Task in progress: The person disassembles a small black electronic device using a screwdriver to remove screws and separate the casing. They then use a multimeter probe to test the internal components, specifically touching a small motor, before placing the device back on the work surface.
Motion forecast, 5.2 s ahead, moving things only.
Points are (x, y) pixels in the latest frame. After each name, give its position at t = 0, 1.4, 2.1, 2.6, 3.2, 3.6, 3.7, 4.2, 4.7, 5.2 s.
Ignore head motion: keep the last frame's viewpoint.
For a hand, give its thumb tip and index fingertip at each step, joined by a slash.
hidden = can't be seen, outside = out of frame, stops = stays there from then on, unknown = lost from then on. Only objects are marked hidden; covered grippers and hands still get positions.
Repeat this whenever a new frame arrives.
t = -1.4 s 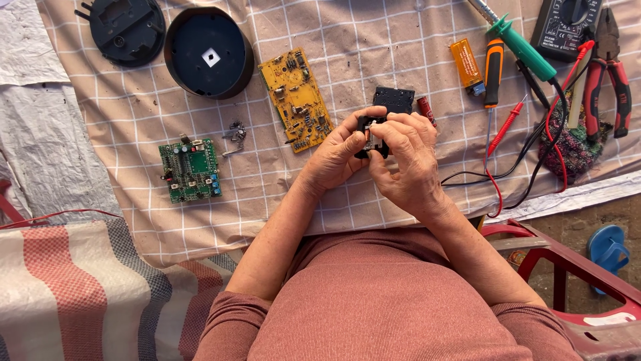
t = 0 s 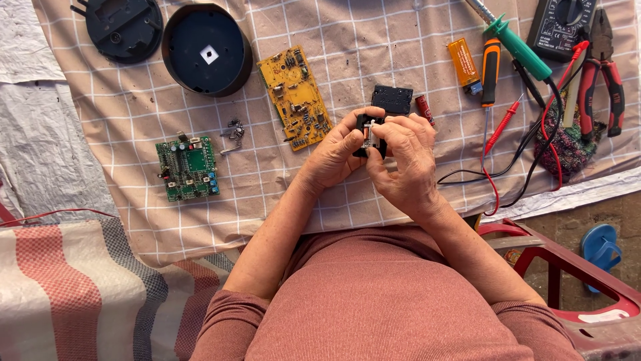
small black square device casing: (370, 136) (369, 135) (363, 133) (361, 135) (360, 139) (360, 144) (361, 144) (361, 140) (357, 135) (375, 108)
white plastic insert with copper coil: (370, 133) (370, 131) (363, 130) (361, 130) (359, 136) (360, 141) (361, 141) (361, 136) (356, 132) (376, 105)
left hand: (359, 130)/(380, 110) (349, 118)/(383, 111) (336, 114)/(379, 112) (332, 114)/(377, 113) (330, 121)/(374, 117) (336, 130)/(374, 124) (336, 132)/(374, 123) (335, 126)/(373, 120) (329, 115)/(370, 108) (359, 80)/(392, 83)
right hand: (371, 146)/(375, 128) (413, 130)/(418, 121) (413, 139)/(413, 134) (412, 143)/(411, 136) (416, 149)/(414, 144) (426, 159)/(428, 153) (425, 160)/(427, 154) (428, 159)/(431, 153) (428, 150)/(432, 144) (434, 120)/(443, 113)

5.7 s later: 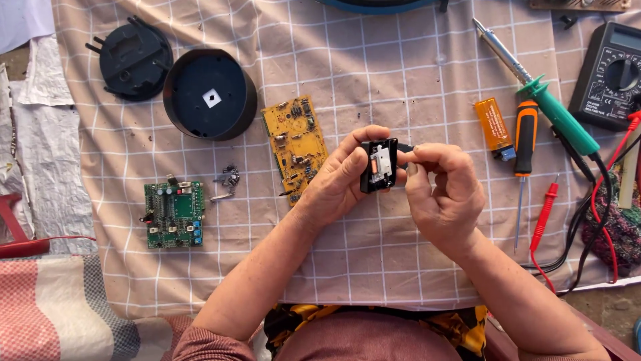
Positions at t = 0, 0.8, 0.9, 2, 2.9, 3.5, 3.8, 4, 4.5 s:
white plastic insert with copper coil: (381, 163) (384, 164) (383, 164) (391, 168) stops
left hand: (361, 150)/(386, 130) (372, 176)/(375, 137) (373, 177)/(375, 138) (383, 185)/(381, 139) (377, 179)/(381, 139) (381, 176)/(383, 134) stops
right hand: (412, 163)/(419, 156) (390, 183)/(398, 168) (391, 183)/(398, 169) (393, 184)/(399, 158) (397, 183)/(406, 158) (397, 182)/(404, 156) (399, 182)/(407, 156) (401, 182)/(415, 154) (389, 181)/(407, 144)

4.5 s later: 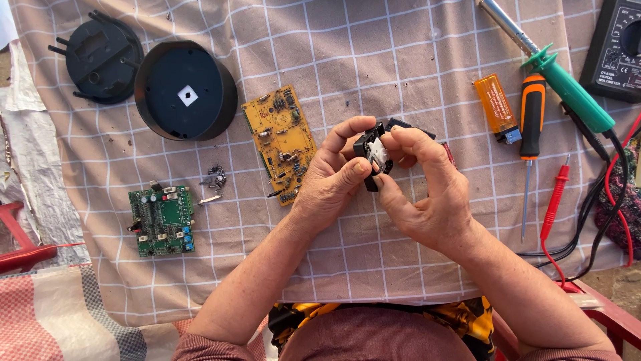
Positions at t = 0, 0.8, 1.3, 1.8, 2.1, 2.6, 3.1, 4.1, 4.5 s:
right hand: (377, 172)/(394, 131) (387, 170)/(401, 136) (391, 170)/(402, 135) (383, 168)/(401, 132) (376, 169)/(393, 131) (384, 167)/(388, 136) (391, 167)/(395, 139) (390, 168)/(375, 147) (383, 172)/(377, 149)

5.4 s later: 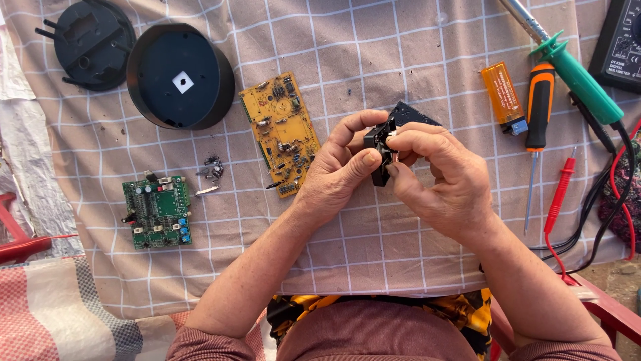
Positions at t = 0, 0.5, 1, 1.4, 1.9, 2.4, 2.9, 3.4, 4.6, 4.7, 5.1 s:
small black square device casing: (379, 151) (378, 151) (377, 150) (377, 150) (375, 149) (377, 150) (376, 147) (375, 143) (344, 137) stops
left hand: (374, 153)/(381, 118) (373, 152)/(381, 116) (373, 152)/(381, 116) (373, 152)/(382, 118) (373, 151)/(379, 114) (374, 152)/(380, 115) (376, 152)/(378, 113) (361, 138)/(377, 106) (307, 115)/(359, 105) (312, 116)/(363, 107) (316, 117)/(365, 107)
right hand: (389, 160)/(392, 141) (389, 158)/(389, 139) (390, 158)/(391, 138) (391, 158)/(389, 140) (379, 162)/(388, 132) (376, 164)/(387, 132) (383, 162)/(397, 136) (406, 149)/(411, 122) (415, 140)/(410, 121) (413, 140)/(410, 122) (411, 138)/(413, 118)

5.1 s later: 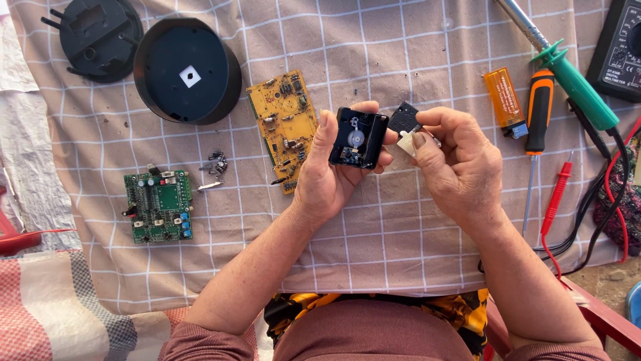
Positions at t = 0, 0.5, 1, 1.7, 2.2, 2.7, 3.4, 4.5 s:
small black square device casing: (358, 138) (358, 138) (354, 136) (370, 143) (373, 144) (377, 146) (358, 140) (356, 140)
white plastic insert with copper coil: (411, 142) (394, 156) stops
left hand: (327, 116)/(374, 108) (326, 116)/(374, 108) (324, 115)/(370, 107) (353, 133)/(374, 107) (356, 135)/(375, 109) (359, 137)/(381, 113) (332, 122)/(371, 109) (323, 119)/(373, 110)
right hand: (419, 140)/(421, 119) (410, 142)/(410, 133) (410, 144)/(405, 137) (389, 162)/(388, 152) (390, 167)/(386, 158) (410, 162)/(381, 159) (444, 126)/(444, 122) (426, 129)/(422, 123)

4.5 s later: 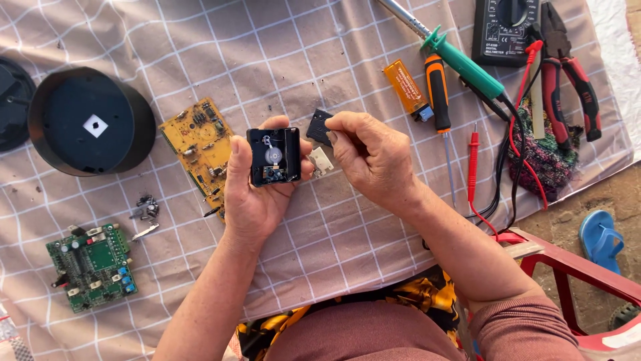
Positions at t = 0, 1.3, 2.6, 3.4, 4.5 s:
red multimeter probe: (473, 166) (487, 100) (326, 148) (325, 145) (325, 142)
left hand: (234, 142)/(284, 123) (234, 131)/(280, 116) (243, 135)/(286, 117) stops
right hand: (336, 131)/(329, 126) (489, 168)/(484, 140) (337, 134)/(323, 137) (334, 130)/(321, 135) (332, 125)/(322, 133)

